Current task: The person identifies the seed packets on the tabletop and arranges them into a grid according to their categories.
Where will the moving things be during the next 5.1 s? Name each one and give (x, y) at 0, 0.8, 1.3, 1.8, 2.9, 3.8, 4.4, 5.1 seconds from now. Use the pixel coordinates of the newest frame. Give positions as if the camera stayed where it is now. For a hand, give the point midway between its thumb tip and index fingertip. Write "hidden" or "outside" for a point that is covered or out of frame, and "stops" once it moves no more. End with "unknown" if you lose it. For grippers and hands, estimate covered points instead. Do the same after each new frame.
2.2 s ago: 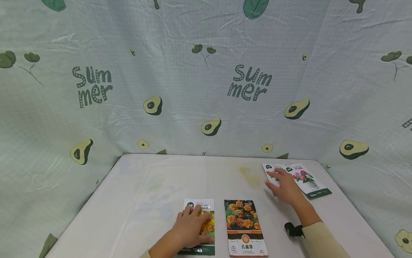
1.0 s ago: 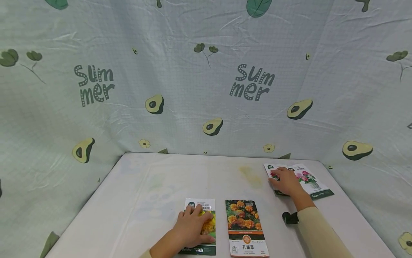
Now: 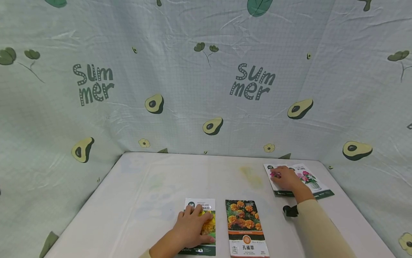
white seed packet with pink flowers: (281, 180) (277, 179) (277, 180) (276, 179) (273, 179) (268, 178) (266, 178) (261, 178)
right hand: (268, 174) (265, 174) (264, 174) (264, 175) (261, 174) (257, 173) (254, 173) (249, 173)

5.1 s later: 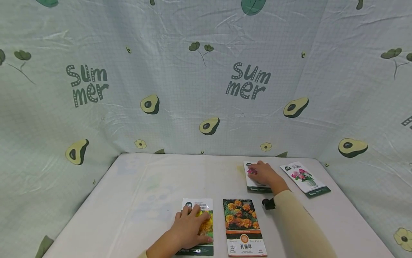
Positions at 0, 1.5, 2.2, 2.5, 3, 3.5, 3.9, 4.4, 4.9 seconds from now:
white seed packet with pink flowers: (258, 177) (246, 176) (240, 176) (237, 176) (234, 176) (229, 176) (226, 176) (222, 176) (218, 176)
right hand: (246, 172) (234, 172) (228, 172) (225, 172) (221, 171) (217, 172) (214, 172) (210, 172) (206, 171)

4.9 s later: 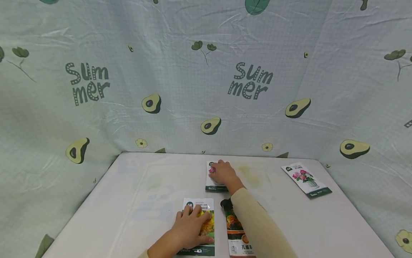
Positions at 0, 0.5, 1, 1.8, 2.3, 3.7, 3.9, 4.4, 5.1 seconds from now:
white seed packet with pink flowers: (219, 176) (215, 175) (212, 175) (207, 176) (205, 176) stops
right hand: (208, 171) (204, 171) (201, 171) (196, 171) (194, 171) (191, 170) (191, 170) (195, 166) (217, 164)

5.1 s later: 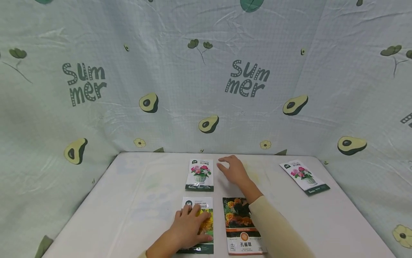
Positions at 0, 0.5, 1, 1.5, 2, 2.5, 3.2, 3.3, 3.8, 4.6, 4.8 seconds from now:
right hand: (215, 163) (239, 159) (264, 159) (282, 162) (293, 165) (296, 168) (293, 170) (292, 170) stops

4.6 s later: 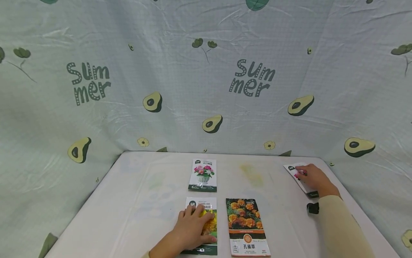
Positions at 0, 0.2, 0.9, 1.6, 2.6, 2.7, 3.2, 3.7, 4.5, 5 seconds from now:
white seed packet with pink flowers: (307, 179) (307, 179) (304, 180) (301, 181) (298, 182) (297, 182) (295, 182) (293, 183) (289, 184) (288, 184)
right hand: (295, 172) (294, 172) (293, 173) (291, 174) (286, 174) (285, 174) (282, 174) (278, 175) (275, 177) (276, 177)

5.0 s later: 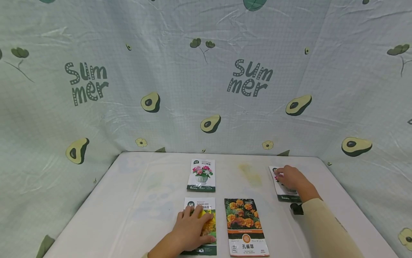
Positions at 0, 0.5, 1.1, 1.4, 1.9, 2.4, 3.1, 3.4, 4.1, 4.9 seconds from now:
white seed packet with pink flowers: (286, 183) (285, 183) (282, 183) (279, 182) (277, 181) (274, 180) (270, 180) (268, 179) (268, 179) (262, 178)
right hand: (274, 177) (273, 177) (270, 176) (268, 175) (265, 175) (262, 173) (258, 173) (256, 172) (255, 173) (249, 172)

